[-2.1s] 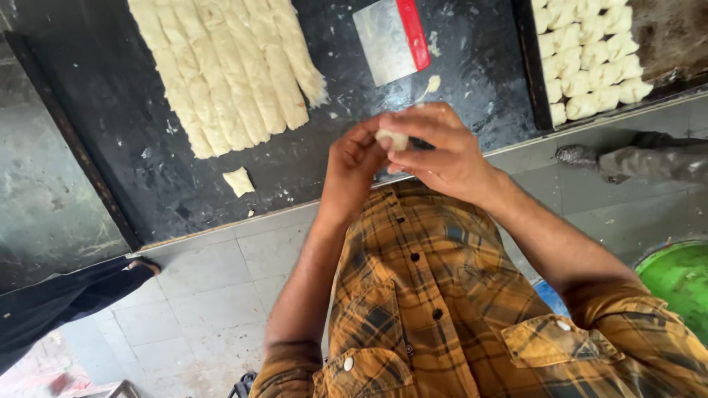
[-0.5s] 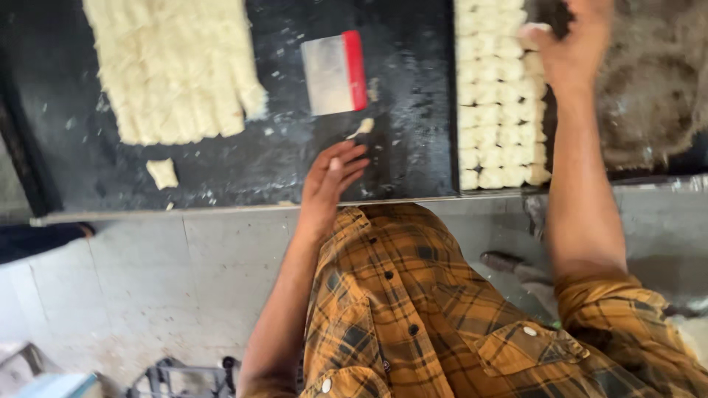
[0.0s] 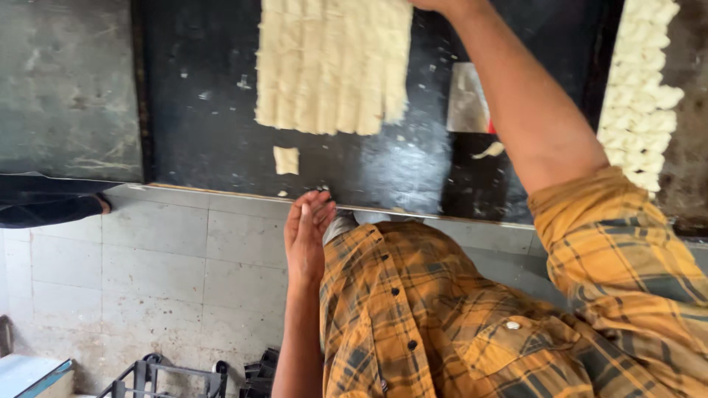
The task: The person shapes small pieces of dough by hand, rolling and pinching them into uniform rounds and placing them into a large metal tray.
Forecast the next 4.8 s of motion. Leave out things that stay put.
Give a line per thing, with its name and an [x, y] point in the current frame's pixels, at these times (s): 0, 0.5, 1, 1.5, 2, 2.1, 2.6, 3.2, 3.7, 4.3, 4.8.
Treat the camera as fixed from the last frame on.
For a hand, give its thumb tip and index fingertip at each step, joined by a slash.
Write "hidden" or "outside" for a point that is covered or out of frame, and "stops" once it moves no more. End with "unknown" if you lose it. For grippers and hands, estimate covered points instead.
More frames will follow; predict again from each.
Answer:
long dough strip: [373, 66] [375, 62] [331, 136] [300, 191] [414, 202] [448, 198] [482, 198] [513, 208] [529, 207] [526, 195] [527, 196]
left hand: [302, 207]/[314, 195] [277, 174]/[299, 165] [284, 142]/[327, 128] [217, 217]/[279, 200] [318, 185]/[366, 199] [365, 173]/[402, 198] [414, 161]/[433, 191] [443, 189]/[446, 189] [448, 208]/[445, 193] [406, 192]/[412, 180] [385, 176]/[389, 156]

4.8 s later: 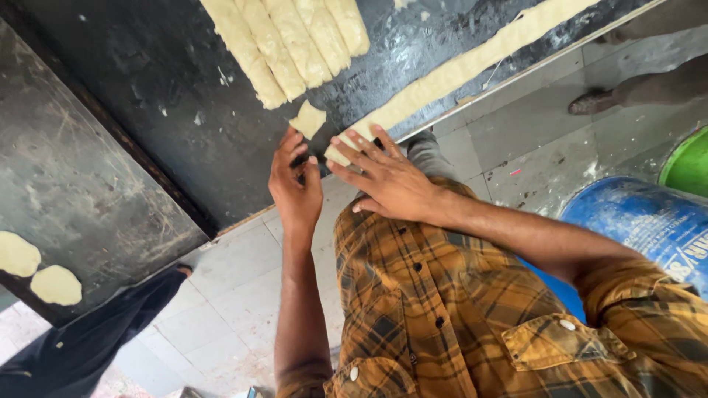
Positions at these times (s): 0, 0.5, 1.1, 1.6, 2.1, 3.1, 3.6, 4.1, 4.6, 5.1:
small dough piece: [308, 119] [302, 142] [394, 144] [339, 158] [357, 110] [386, 111] [404, 114] [414, 106] [465, 69] hidden
left hand: [310, 157]/[298, 137] [298, 150]/[286, 131] [393, 134]/[390, 118] [340, 151]/[342, 149] [363, 117]/[354, 94] [385, 116]/[395, 93] [417, 125]/[419, 100] [416, 104]/[428, 80] [467, 52]/[480, 40] [454, 49]/[443, 35]
right hand: [358, 207]/[335, 155] [311, 149]/[313, 134] outside [408, 18]/[406, 9] [414, 93]/[397, 63] [398, 138]/[391, 113] [447, 101]/[417, 90] [426, 131]/[425, 101] [502, 54]/outside outside

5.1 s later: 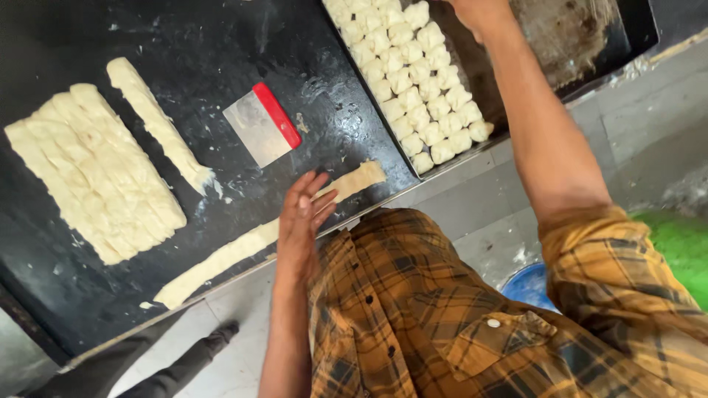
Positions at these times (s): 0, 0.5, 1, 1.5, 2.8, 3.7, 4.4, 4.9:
red-handled dough scraper: [262, 125] [262, 125] [262, 125] [262, 125] [326, 108] [429, 139] [388, 124] [375, 133]
left hand: [303, 198]/[311, 174] [263, 212]/[274, 199] [225, 248]/[230, 235] [156, 298]/[133, 304] [211, 259]/[205, 252] [200, 256]/[198, 256] [227, 240]/[227, 238] [241, 230]/[240, 225]
right hand: outside/[448, 0] [384, 47]/[379, 46] [330, 235]/[312, 184] [296, 248]/[288, 192] [320, 91]/[335, 84] [436, 146]/[449, 125] [401, 127]/[409, 106] [394, 132]/[401, 107]

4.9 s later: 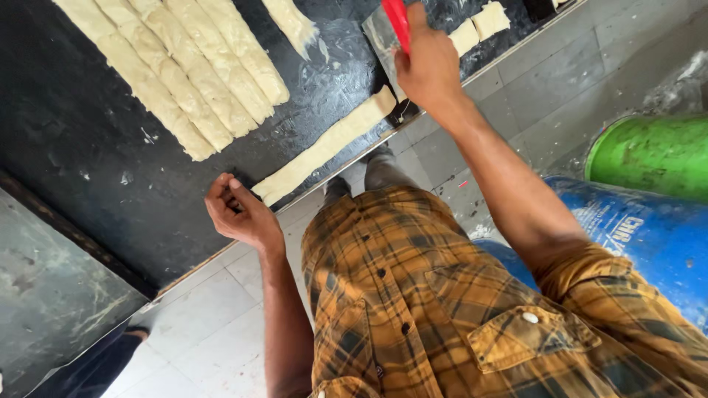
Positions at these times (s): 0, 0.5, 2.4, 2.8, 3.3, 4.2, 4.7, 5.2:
red-handled dough scraper: [386, 44] [349, 69] [371, 5] [266, 59] stops
small dough piece: hidden hidden [215, 199] [245, 179] [254, 158] [308, 141] [290, 154] [248, 146]
left hand: [229, 179]/[227, 174] [228, 184]/[223, 178] [210, 196]/[205, 184] [238, 183]/[233, 169] [256, 157]/[250, 137] [300, 160]/[302, 129] [290, 169]/[272, 147] [244, 150]/[240, 125]
right hand: [403, 51]/[413, 15] [359, 74]/[366, 46] outside [294, 54]/[285, 48] [282, 149]/[263, 139] [314, 164]/[305, 155] [292, 151]/[286, 142] [270, 180]/[259, 153]

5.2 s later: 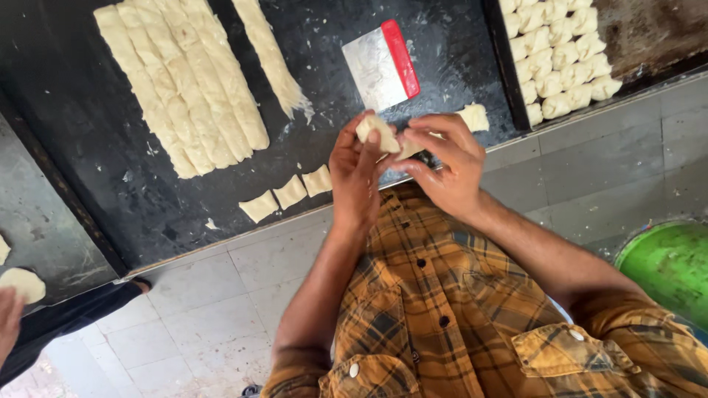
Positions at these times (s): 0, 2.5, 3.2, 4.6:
small dough piece: [473, 117] [473, 117] [426, 150] [393, 139]
left hand: [376, 136]/[374, 114] [415, 119]/[416, 107] [423, 151]/[426, 136] [385, 151]/[388, 123]

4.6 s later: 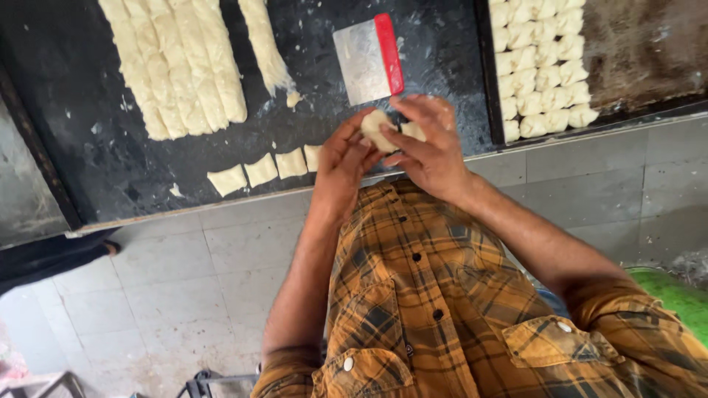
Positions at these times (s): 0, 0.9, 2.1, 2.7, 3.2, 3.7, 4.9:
small dough piece: [379, 130] [312, 115] [479, 103] hidden hidden hidden hidden
small dough piece: [442, 115] [442, 115] [442, 115] [442, 115] [442, 115] [367, 135] [365, 139]
left hand: [370, 139]/[376, 110] [321, 117]/[309, 96] [479, 112]/[463, 69] [443, 95]/[431, 76] [367, 97]/[372, 87] [351, 135]/[359, 126] [365, 148]/[349, 103]
right hand: [380, 160]/[379, 135] [372, 137]/[362, 116] [502, 111]/[488, 65] unknown

